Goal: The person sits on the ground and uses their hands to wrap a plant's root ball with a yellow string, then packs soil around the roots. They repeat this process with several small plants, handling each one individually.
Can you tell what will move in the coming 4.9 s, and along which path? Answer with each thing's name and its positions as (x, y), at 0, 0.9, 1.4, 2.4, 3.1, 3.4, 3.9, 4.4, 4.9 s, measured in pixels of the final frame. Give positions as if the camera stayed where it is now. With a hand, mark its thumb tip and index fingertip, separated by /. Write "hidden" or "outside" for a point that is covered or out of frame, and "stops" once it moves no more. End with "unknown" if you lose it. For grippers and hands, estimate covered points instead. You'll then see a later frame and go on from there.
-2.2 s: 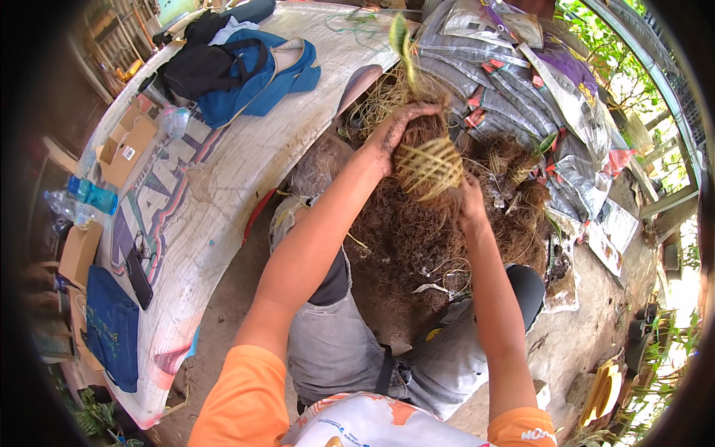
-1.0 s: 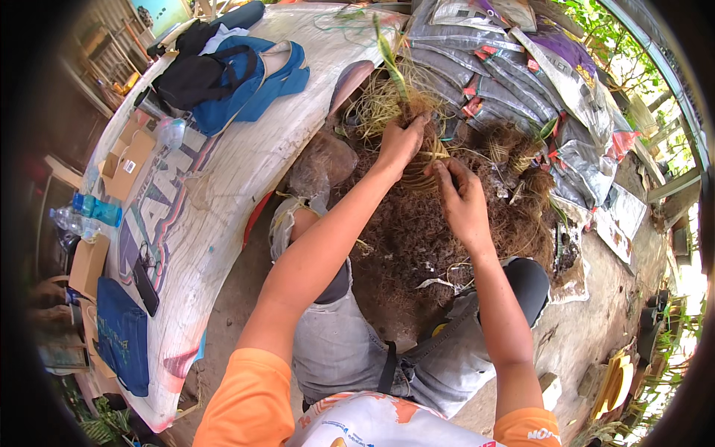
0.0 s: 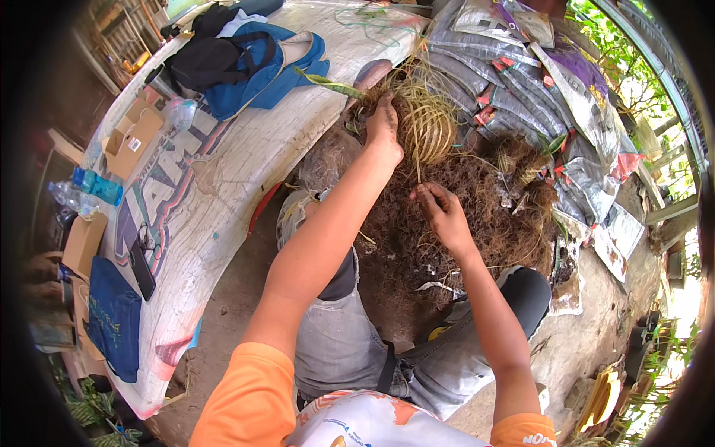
snake plant with string-wrapped root ball: (418, 123) (445, 155) (447, 162) (479, 161) (446, 159) (453, 134) (473, 162) (460, 180) (440, 163)
yellow string: (419, 170) (460, 183) (472, 162) (459, 157) (484, 158) (482, 162) (467, 171) (459, 202) (476, 158)
left hand: (392, 92)/(404, 97) (445, 106)/(451, 108) (459, 131)/(455, 124) (463, 113)/(460, 118) (458, 127)/(447, 114) (466, 136)/(441, 116) (472, 136)/(455, 132) (462, 126)/(461, 120) (460, 133)/(451, 119)
right hand: (422, 193)/(416, 203) (469, 172)/(460, 173) (487, 169)/(478, 182) (445, 181)/(441, 192) (504, 161)/(493, 179) (479, 169)/(466, 169) (447, 182)/(440, 196) (470, 170)/(460, 175) (500, 164)/(487, 176)

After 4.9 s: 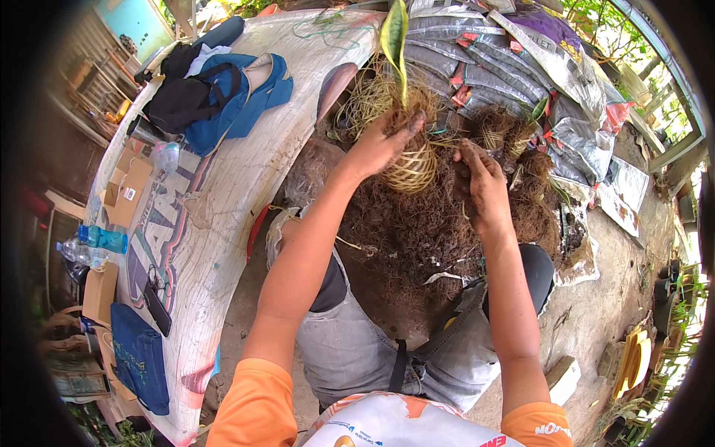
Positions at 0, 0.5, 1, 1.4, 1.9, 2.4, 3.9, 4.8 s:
snake plant with string-wrapped root ball: (409, 156) (443, 150) (443, 159) (404, 169) (405, 156) (377, 117) (409, 176) (375, 125)
yellow string: (442, 143) (448, 157) (438, 175) (436, 162) (434, 147) (410, 148) (428, 177) (402, 154)
left hand: (420, 121)/(413, 109) (436, 128)/(426, 126) (431, 111)/(424, 108) (409, 115)/(418, 111) (401, 106)/(404, 104) (337, 76)/(364, 77) (414, 120)/(423, 123) (329, 76)/(354, 77)
right hand: (468, 144)/(458, 159) (435, 165)/(436, 180) (417, 176)/(413, 188) (452, 147)/(454, 166) (457, 150)/(454, 177) (416, 178)/(414, 200) (453, 155)/(447, 164) (406, 189)/(399, 203)

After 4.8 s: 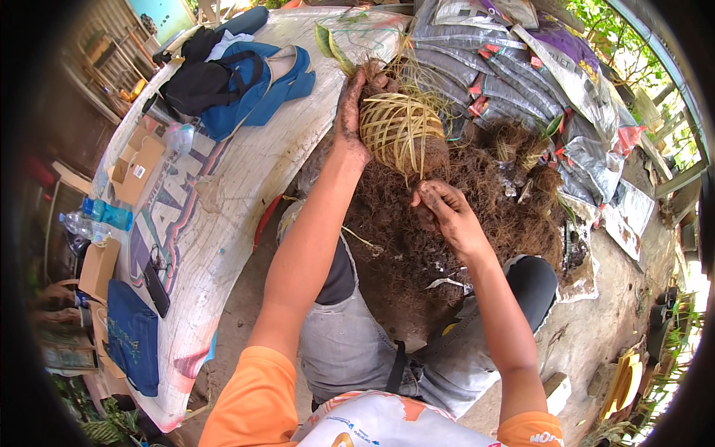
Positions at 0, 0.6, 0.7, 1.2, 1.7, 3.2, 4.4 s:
snake plant with string-wrapped root ball: (397, 125) (407, 177) (410, 181) (424, 192) (440, 189) (434, 193) (462, 157)
yellow string: (422, 156) (434, 182) (434, 182) (436, 194) (451, 182) (448, 195) (443, 155)
left hand: (356, 73)/(381, 76) (414, 108)/(425, 130) (424, 119)/(437, 136) (447, 141)/(457, 146) (450, 135)/(461, 145) (446, 143)/(455, 153) (442, 109)/(441, 122)
right hand: (423, 191)/(415, 204) (444, 174)/(433, 179) (448, 170)/(440, 179) (466, 165)/(459, 173) (468, 170)/(462, 183) (462, 169)/(453, 172) (420, 192)/(413, 197)

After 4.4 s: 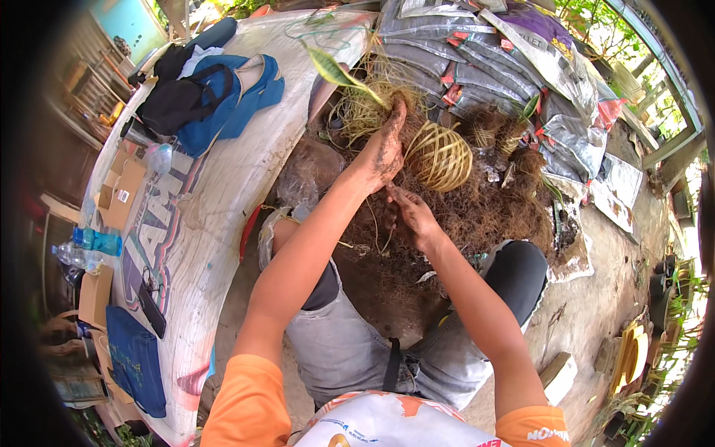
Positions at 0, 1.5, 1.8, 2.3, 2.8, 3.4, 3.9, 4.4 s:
snake plant with string-wrapped root ball: (430, 148) (367, 126) (374, 147) (397, 190) (408, 176) (400, 133) (397, 133) (418, 185)
yellow string: (413, 148) (391, 159) (393, 170) (413, 188) (417, 164) (390, 164) (382, 166) (431, 203)
left hand: (403, 102)/(407, 115) (325, 76)/(353, 86) (333, 96)/(373, 95) (406, 130)/(425, 135) (411, 125)/(415, 126) (361, 98)/(368, 105) (356, 97)/(363, 103) (406, 121)/(428, 124)
right hand: (394, 188)/(388, 194) (403, 192)/(402, 208) (414, 180)/(406, 190) (443, 153)/(443, 171) (433, 165)/(426, 175) (387, 190)/(380, 203) (382, 194)/(378, 208) (435, 173)/(420, 168)

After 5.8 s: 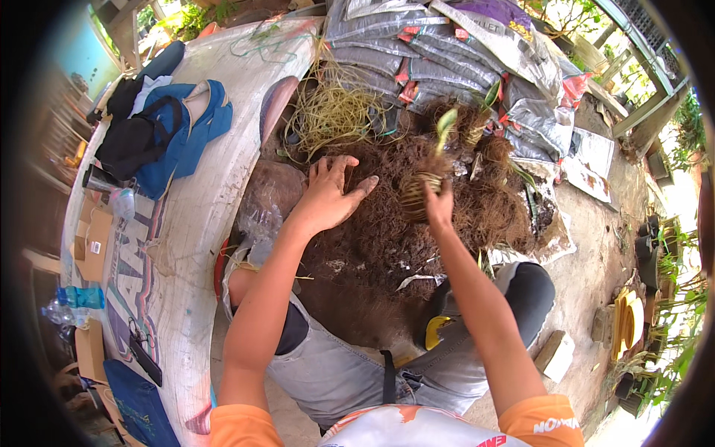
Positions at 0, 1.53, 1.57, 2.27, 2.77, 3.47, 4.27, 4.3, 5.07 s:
snake plant with string-wrapped root ball: (422, 188) (464, 143) stops
yellow string: (418, 197) (460, 152) stops
left hand: (372, 187)/(351, 164) (366, 237)/(359, 205) (363, 238)/(356, 207) (357, 246)/(347, 225) (370, 236)/(357, 219) (415, 218)/(416, 206) (526, 266)/(522, 251) (528, 266)/(524, 251) (531, 274)/(522, 259)
right hand: (426, 182)/(438, 178) (459, 185)/(463, 175) (463, 187)/(466, 179) (540, 196)/(540, 193) (518, 222)/(515, 217) (493, 291)/(498, 285) (478, 322)/(491, 313) (479, 322)/(492, 313) (542, 311)/(538, 306)

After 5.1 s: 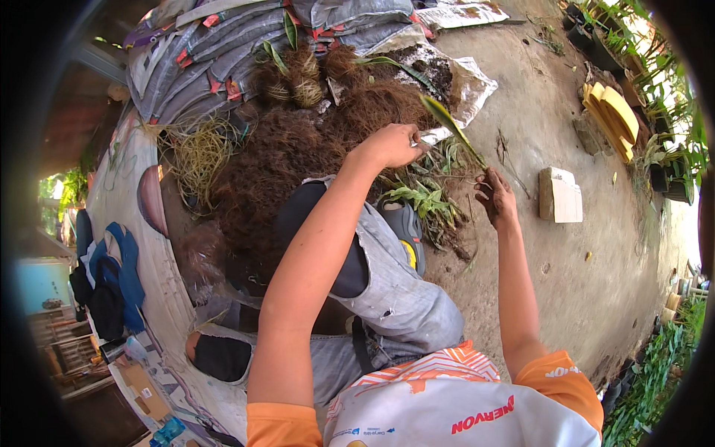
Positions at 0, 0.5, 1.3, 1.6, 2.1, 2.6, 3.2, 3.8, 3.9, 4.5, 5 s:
single-leaf snake plant cutting: (456, 132) (307, 17) (149, 207) (150, 198) (154, 195) (162, 188) (175, 163) (165, 169) (171, 162) (176, 137) (174, 159)
clump of brown fibrous soil: hidden hidden hidden (324, 182) (315, 162) (301, 153) (252, 180) (228, 188) (221, 197) (234, 200) (222, 215)
left hand: (429, 150)/(413, 141) (334, 45)/(342, 46) (173, 205)/(179, 195) (173, 192)/(178, 183) (179, 187)/(184, 180) (189, 181)/(193, 177) (212, 177)/(208, 169) (192, 176)/(199, 169) (200, 179)/(202, 172) (215, 183)/(208, 169) (198, 187)/(209, 175)
right hand: (488, 172)/(482, 168) (348, 64)/(340, 64) (322, 197)/(316, 163) (326, 197)/(320, 166) (302, 157)/(302, 159) (295, 134)/(287, 144) (232, 157)/(232, 164) (215, 163)/(214, 167) (209, 163)/(202, 173) (215, 185)/(223, 188) (215, 197)/(216, 204)

